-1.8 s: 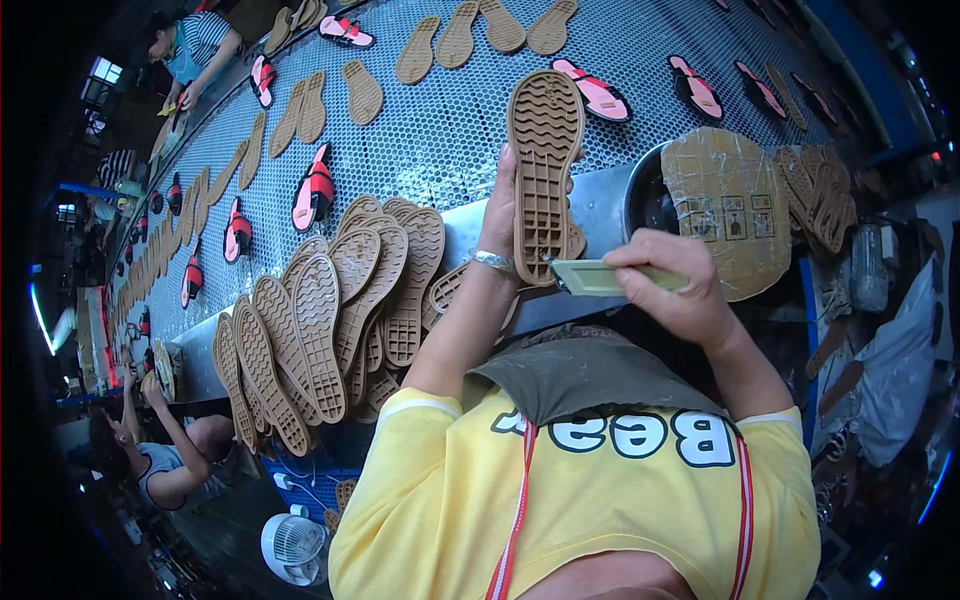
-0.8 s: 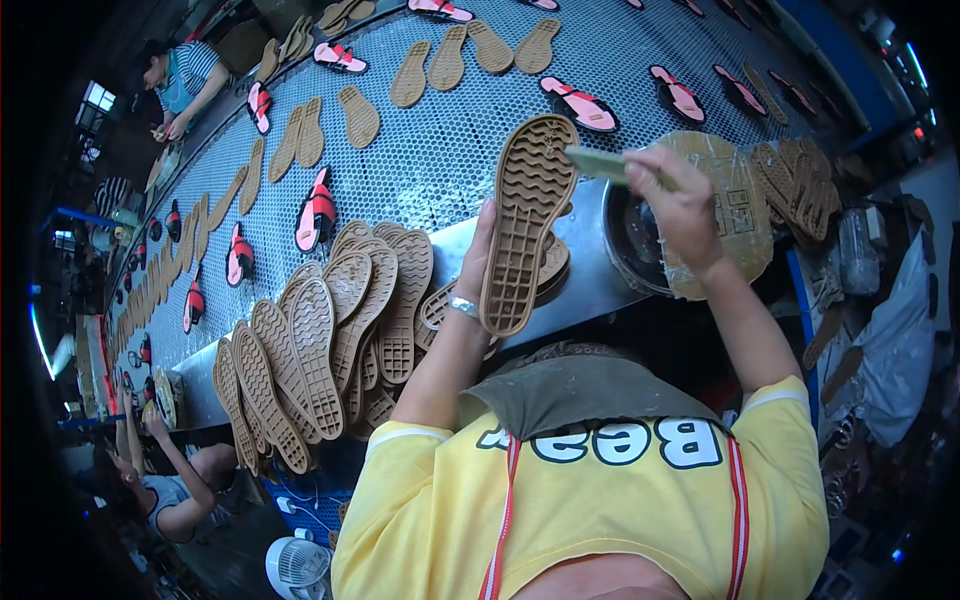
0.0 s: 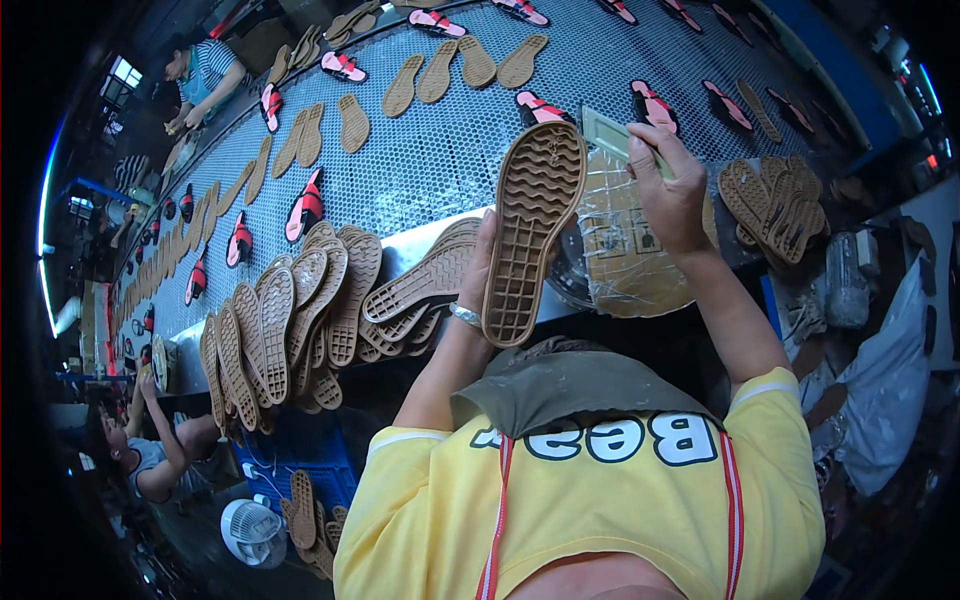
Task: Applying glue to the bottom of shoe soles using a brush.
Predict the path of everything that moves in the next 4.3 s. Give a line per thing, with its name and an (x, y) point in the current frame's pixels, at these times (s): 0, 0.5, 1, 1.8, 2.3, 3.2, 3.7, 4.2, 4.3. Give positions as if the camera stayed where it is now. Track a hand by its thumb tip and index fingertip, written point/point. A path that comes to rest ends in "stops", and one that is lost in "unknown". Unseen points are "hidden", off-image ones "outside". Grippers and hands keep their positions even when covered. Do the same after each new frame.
tan rubber shoe sole: (531, 231) (568, 211) (573, 214) (586, 231) (588, 237) (595, 259) (600, 266) (605, 276) (605, 273)
pale green glue brush: (621, 142) (616, 247) (626, 288) (628, 229) (645, 281) (708, 221) (708, 199) (683, 211) (664, 235)
left hand: (484, 211)/(536, 207) (540, 182)/(583, 180) (543, 185)/(591, 179) (559, 203)/(600, 198) (558, 210)/(604, 205) (569, 237)/(612, 240) (568, 248)/(617, 243) (571, 255)/(613, 257) (573, 251)/(618, 261)
right hand: (633, 144)/(631, 132) (625, 254)/(628, 251) (647, 276)/(635, 264) (644, 245)/(643, 234) (665, 289)/(659, 278) (723, 220)/(712, 212) (720, 200)/(716, 187) (703, 210)/(697, 197) (689, 234)/(682, 220)

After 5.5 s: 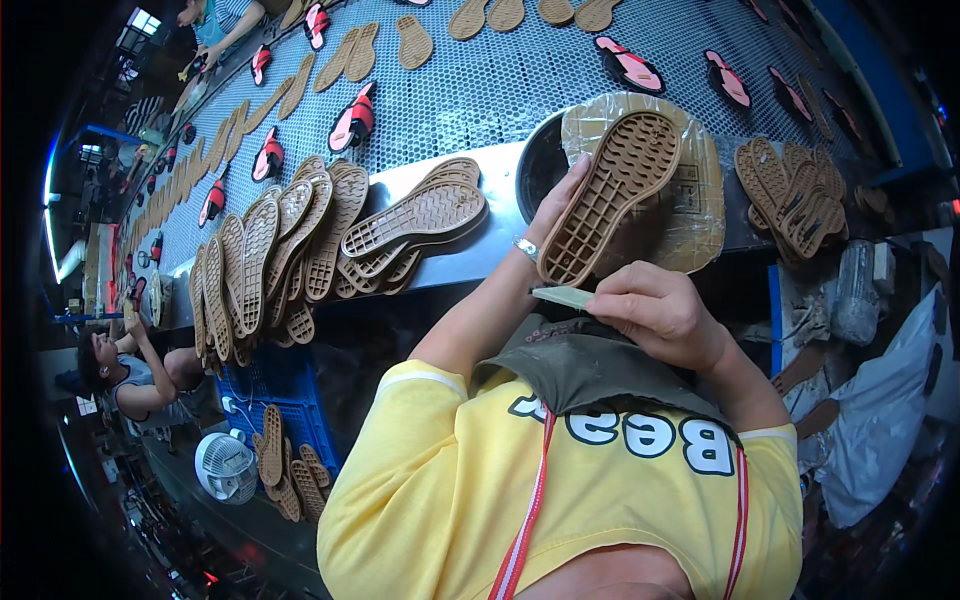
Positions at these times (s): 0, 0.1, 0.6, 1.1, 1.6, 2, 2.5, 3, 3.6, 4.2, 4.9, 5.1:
tan rubber shoe sole: (606, 195) (606, 196) (597, 204) (599, 207) (653, 212) (773, 31) (738, 23) stops
pale green glue brush: (578, 300) (587, 276) (708, 181) (652, 251) (723, 248) (838, 321) (775, 339) (761, 385) (582, 229) (549, 224) stops
tan rubber shoe sole: (598, 11) (598, 11) (598, 11) (598, 11) (598, 11) (598, 11) (598, 11) (598, 11) (444, 11) (374, 165) (470, 164) (476, 164)
left hand: (578, 153)/(625, 167) (581, 152)/(625, 166) (562, 161)/(614, 179) (561, 170)/(606, 186) (645, 164)/(675, 194) (723, 11)/(712, 26) (594, 40)/(585, 22) (603, 20)/(594, 28) (415, 5)/outside (398, 177)/(395, 159) (503, 172)/(494, 162) (505, 180)/(499, 165)
right hand: (607, 310)/(601, 295) (619, 283)/(615, 267) (725, 192)/(722, 177) (682, 253)/(681, 240) (746, 261)/(748, 246) (848, 340)/(849, 327) (795, 353)/(792, 343) (783, 398)/(779, 389) (601, 242)/(599, 221) (555, 231)/(554, 218) (560, 223)/(561, 213) (561, 221)/(560, 213)

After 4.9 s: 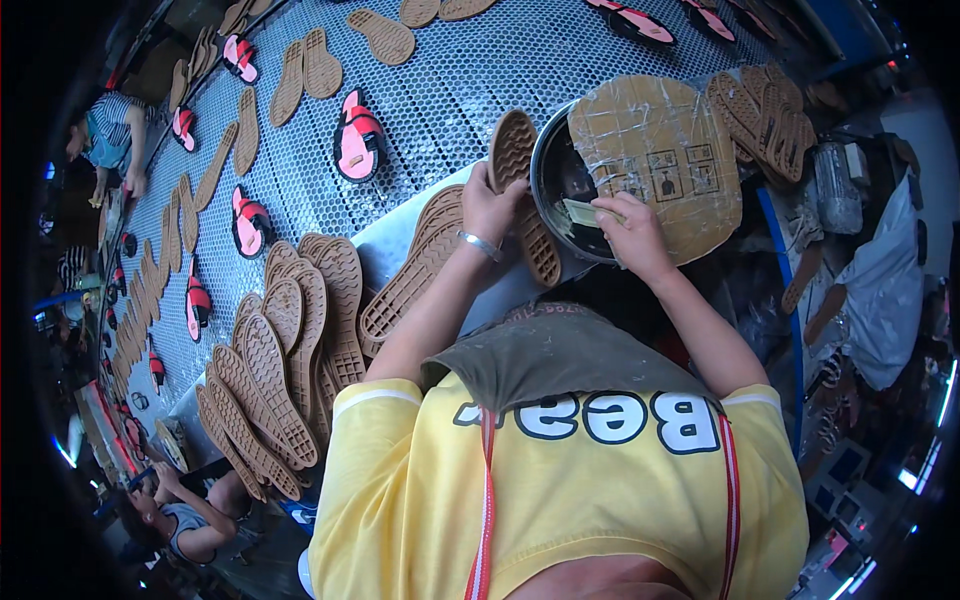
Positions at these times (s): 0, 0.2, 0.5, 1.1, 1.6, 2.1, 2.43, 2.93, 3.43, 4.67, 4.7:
pale green glue brush: (591, 214) (589, 212) (588, 211) (596, 184) (615, 140) (594, 117) (564, 118) (492, 181) (460, 236) (529, 233) (525, 234)
tan rubber shoe sole: (523, 195) (530, 193) (530, 193) (479, 207) (478, 211) (474, 200) (460, 206) (442, 206) (418, 192) (372, 236) (379, 233)
left hand: (524, 179)/(508, 169) (530, 187)/(513, 172) (529, 184)/(513, 168) (479, 192)/(481, 179) (451, 193)/(510, 187) (449, 198)/(498, 192) (455, 192)/(504, 189) (428, 176)/(482, 186) (417, 147)/(470, 140) (378, 180)/(434, 174) (384, 182)/(438, 175)
right hand: (599, 215)/(594, 205) (599, 214)/(593, 205) (596, 210)/(589, 202) (627, 183)/(613, 174) (647, 137)/(633, 121) (617, 111)/(607, 99) (588, 114)/(576, 101) (512, 177)/(503, 166) (479, 232)/(468, 222) (545, 238)/(538, 220) (539, 239)/(534, 221)

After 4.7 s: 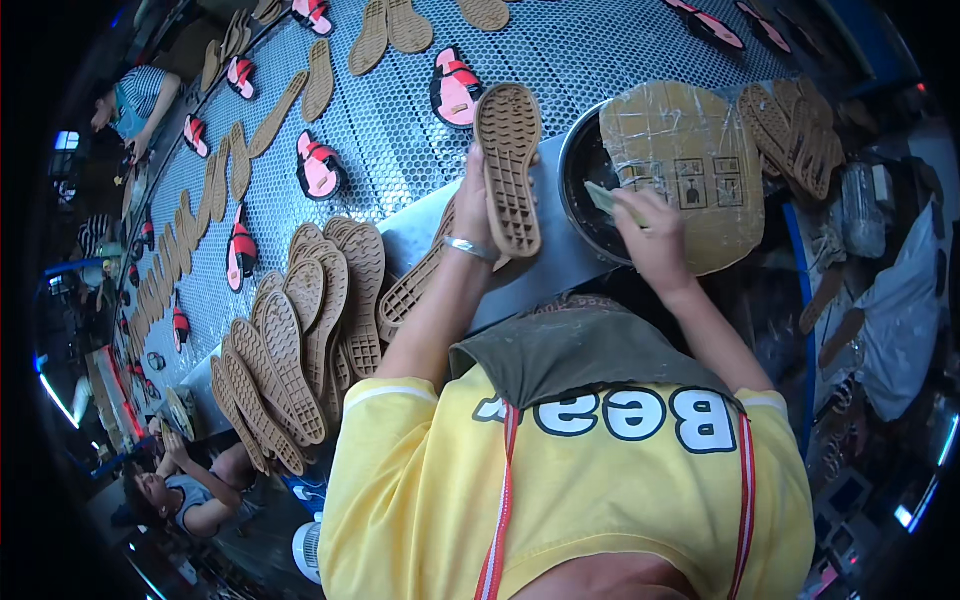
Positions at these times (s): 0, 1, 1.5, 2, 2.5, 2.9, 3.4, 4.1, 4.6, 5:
pale green glue brush: (612, 202) (628, 148) (589, 114) (594, 130) (533, 198) (518, 278) (587, 119) (572, 116) (574, 135) (520, 197)
tan rubber shoe sole: (510, 168) (508, 197) (509, 215) (511, 202) (516, 158) (505, 165) (514, 196) (488, 196) (481, 208) (489, 196)
left hand: (481, 140)/(529, 144) (460, 170)/(521, 167) (459, 187)/(522, 187) (459, 180)/(523, 182) (471, 133)/(513, 133) (464, 138)/(510, 138) (471, 163)/(519, 158) (444, 177)/(493, 170) (440, 193)/(485, 183) (453, 179)/(497, 174)
right hand: (624, 208)/(621, 192) (651, 152)/(641, 134) (609, 123)/(599, 103) (606, 125)/(601, 115) (547, 188)/(544, 188) (530, 270)/(530, 272) (594, 141)/(590, 124) (591, 123)/(586, 112) (590, 123)/(584, 120) (538, 216)/(533, 199)

